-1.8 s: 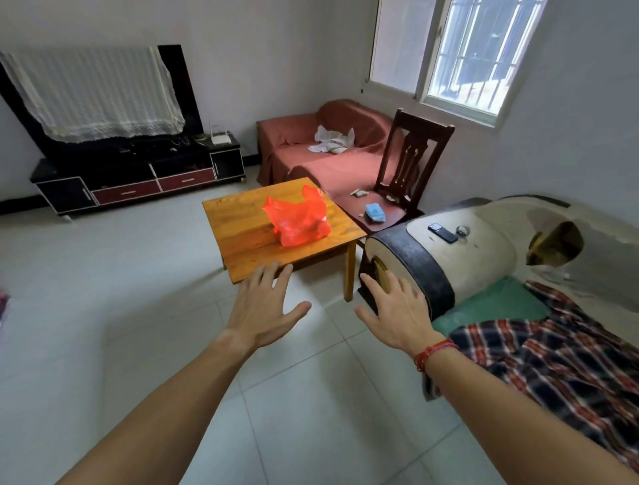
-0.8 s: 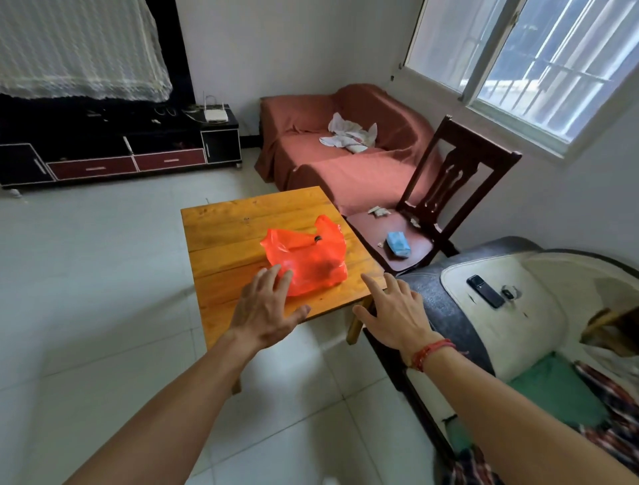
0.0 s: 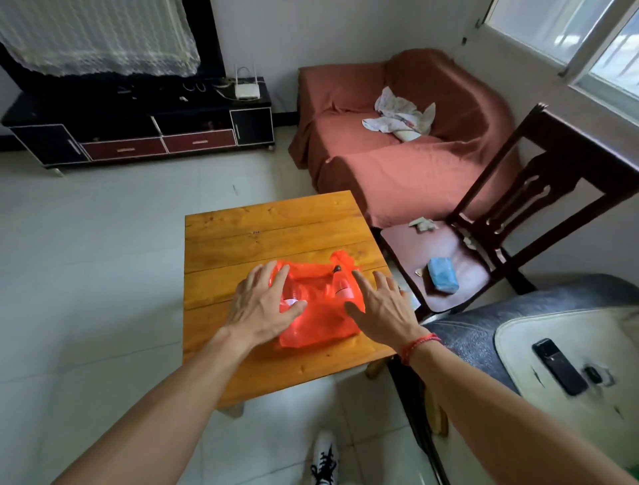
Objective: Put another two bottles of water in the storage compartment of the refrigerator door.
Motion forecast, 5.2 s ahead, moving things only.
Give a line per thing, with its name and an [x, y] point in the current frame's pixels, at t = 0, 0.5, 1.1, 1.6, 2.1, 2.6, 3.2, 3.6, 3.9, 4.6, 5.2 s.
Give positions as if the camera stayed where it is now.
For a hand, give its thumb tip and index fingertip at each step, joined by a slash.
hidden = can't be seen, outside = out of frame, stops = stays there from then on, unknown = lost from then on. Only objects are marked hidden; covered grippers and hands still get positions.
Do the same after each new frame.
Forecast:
water bottle with red cap: [294, 303] [294, 303] hidden hidden [298, 288] [311, 293] [314, 296] [312, 293] [306, 269] [265, 127] outside
water bottle with green cap: [343, 291] [343, 291] [343, 291] [343, 291] [341, 288] [331, 299] [333, 303] [333, 300] [333, 273] [337, 145] outside
left hand: [305, 300]/[284, 263] [308, 280]/[291, 252] [313, 288]/[306, 275] [308, 298]/[299, 289] [307, 300]/[291, 278] [314, 298]/[298, 280] [314, 299]/[302, 282] [316, 296]/[308, 283] [316, 274]/[304, 253] [285, 128]/[272, 80] outside
right hand: [346, 300]/[356, 264] [338, 280]/[347, 253] [323, 279]/[327, 262] [326, 288]/[330, 274] [327, 286]/[338, 278] [321, 282]/[333, 277] [319, 300]/[333, 289] [318, 297]/[332, 283] [318, 270]/[332, 254] [318, 140]/[329, 107] outside

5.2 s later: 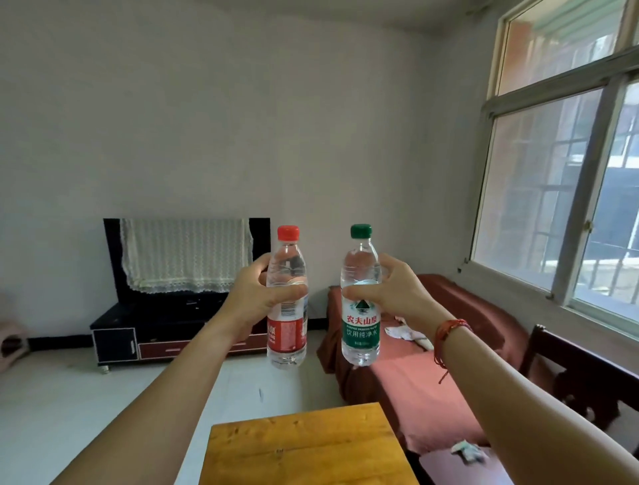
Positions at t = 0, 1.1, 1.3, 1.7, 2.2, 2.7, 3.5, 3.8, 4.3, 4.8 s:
water bottle with red cap: [287, 299] [154, 344] [40, 390] outside hidden hidden hidden hidden hidden hidden
water bottle with green cap: [360, 297] [258, 318] [184, 342] outside outside hidden hidden hidden hidden hidden
left hand: [307, 293]/[298, 265] [179, 337]/[163, 303] [76, 376]/[54, 331] outside unknown
right hand: [344, 294]/[353, 274] [236, 325]/[247, 292] [155, 350]/[171, 311] outside unknown

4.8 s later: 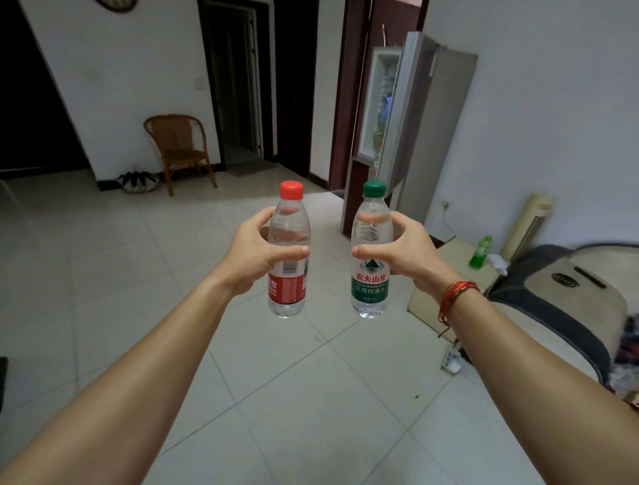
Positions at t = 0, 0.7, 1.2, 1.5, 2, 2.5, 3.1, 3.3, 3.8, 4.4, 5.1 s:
water bottle with red cap: [289, 251] [286, 169] [283, 150] [276, 140] [275, 128] [282, 118] [289, 114] [293, 110] [318, 109] [354, 109] [371, 115]
water bottle with green cap: [371, 251] [332, 170] [319, 151] [305, 142] [299, 130] [303, 120] [307, 114] [311, 113] [332, 112] [362, 113] [366, 117]
left hand: [307, 252]/[295, 214] [297, 166]/[290, 146] [292, 146]/[286, 131] [283, 135]/[278, 123] [280, 124]/[277, 114] [286, 114]/[283, 106] [293, 110]/[291, 105] [298, 106]/[297, 103] [320, 109]/[322, 103] [355, 109]/[359, 104] [370, 116]/[376, 112]
right hand: [352, 252]/[364, 220] [321, 170]/[328, 153] [310, 150]/[315, 140] [297, 141]/[303, 134] [291, 128]/[298, 123] [297, 120]/[302, 114] [303, 114]/[308, 108] [307, 112]/[312, 108] [328, 112]/[335, 110] [361, 115]/[368, 112] [367, 119]/[376, 117]

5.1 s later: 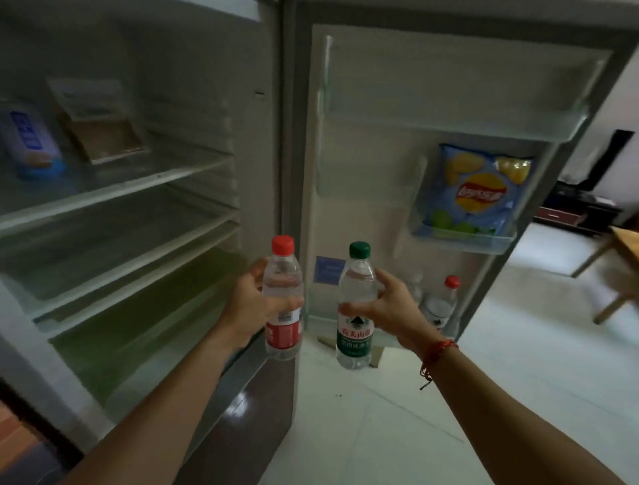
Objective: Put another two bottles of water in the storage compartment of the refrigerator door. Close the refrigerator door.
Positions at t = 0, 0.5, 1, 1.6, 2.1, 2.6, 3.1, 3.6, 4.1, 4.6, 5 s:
water bottle with red cap: [284, 300] [341, 284] [344, 259] [340, 277] [334, 288] stops
water bottle with green cap: [356, 307] [407, 298] [389, 271] [373, 287] [366, 293] [365, 292] stops
left hand: [300, 302]/[292, 272] [356, 288]/[347, 258] [358, 265]/[348, 238] [354, 285]/[342, 257] [347, 297]/[336, 273] [347, 297]/[337, 272] [341, 284]/[332, 259] [338, 279]/[315, 247] [296, 267]/[263, 230] [169, 271]/[126, 239] [177, 294]/[115, 262]
right hand: [340, 312]/[351, 277] [392, 300]/[404, 274] [372, 274]/[390, 251] [360, 292]/[374, 273] [354, 298]/[366, 281] [356, 297]/[367, 281] [359, 287]/[379, 264] [365, 289]/[381, 257] [317, 277]/[335, 235] [209, 266]/[216, 214] [218, 273]/[219, 219]

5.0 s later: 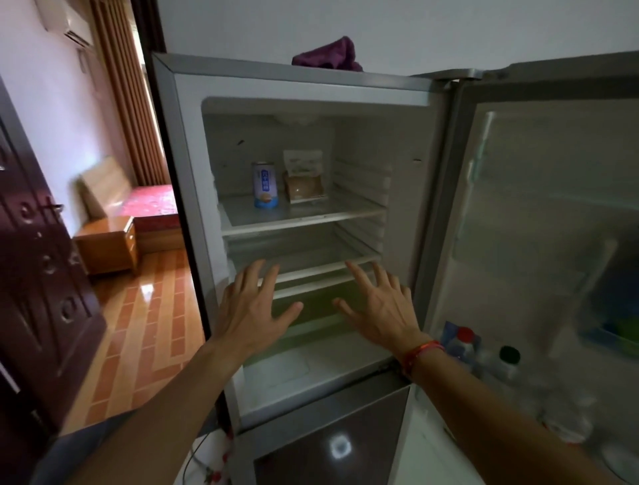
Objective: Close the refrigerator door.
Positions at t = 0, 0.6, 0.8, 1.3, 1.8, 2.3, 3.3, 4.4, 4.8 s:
maroon upper refrigerator door: [549, 255] [549, 255] [549, 255] [549, 255] [549, 255] [549, 255] [546, 253] [569, 310] [529, 325]
left hand: [301, 301]/[276, 268] [258, 379]/[227, 320] [225, 450]/[195, 363] outside/[231, 397] outside/[496, 388] outside outside outside outside
right hand: [335, 298]/[349, 256] [318, 355]/[336, 292] [309, 410]/[331, 328] outside/[392, 382] outside outside outside outside outside

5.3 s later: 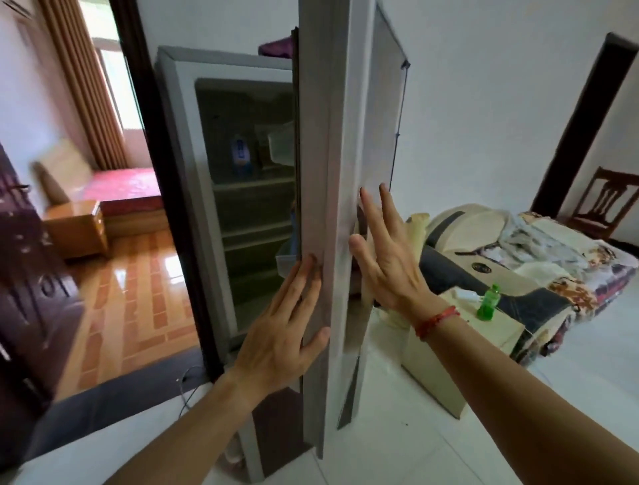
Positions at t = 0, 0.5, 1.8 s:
maroon upper refrigerator door: [354, 215] [312, 196] [307, 187]
left hand: [331, 323]/[315, 268] [260, 290]/[227, 252] [213, 236]/[190, 219]
right hand: [351, 234]/[366, 187] [257, 204]/[272, 159] [220, 196]/[225, 155]

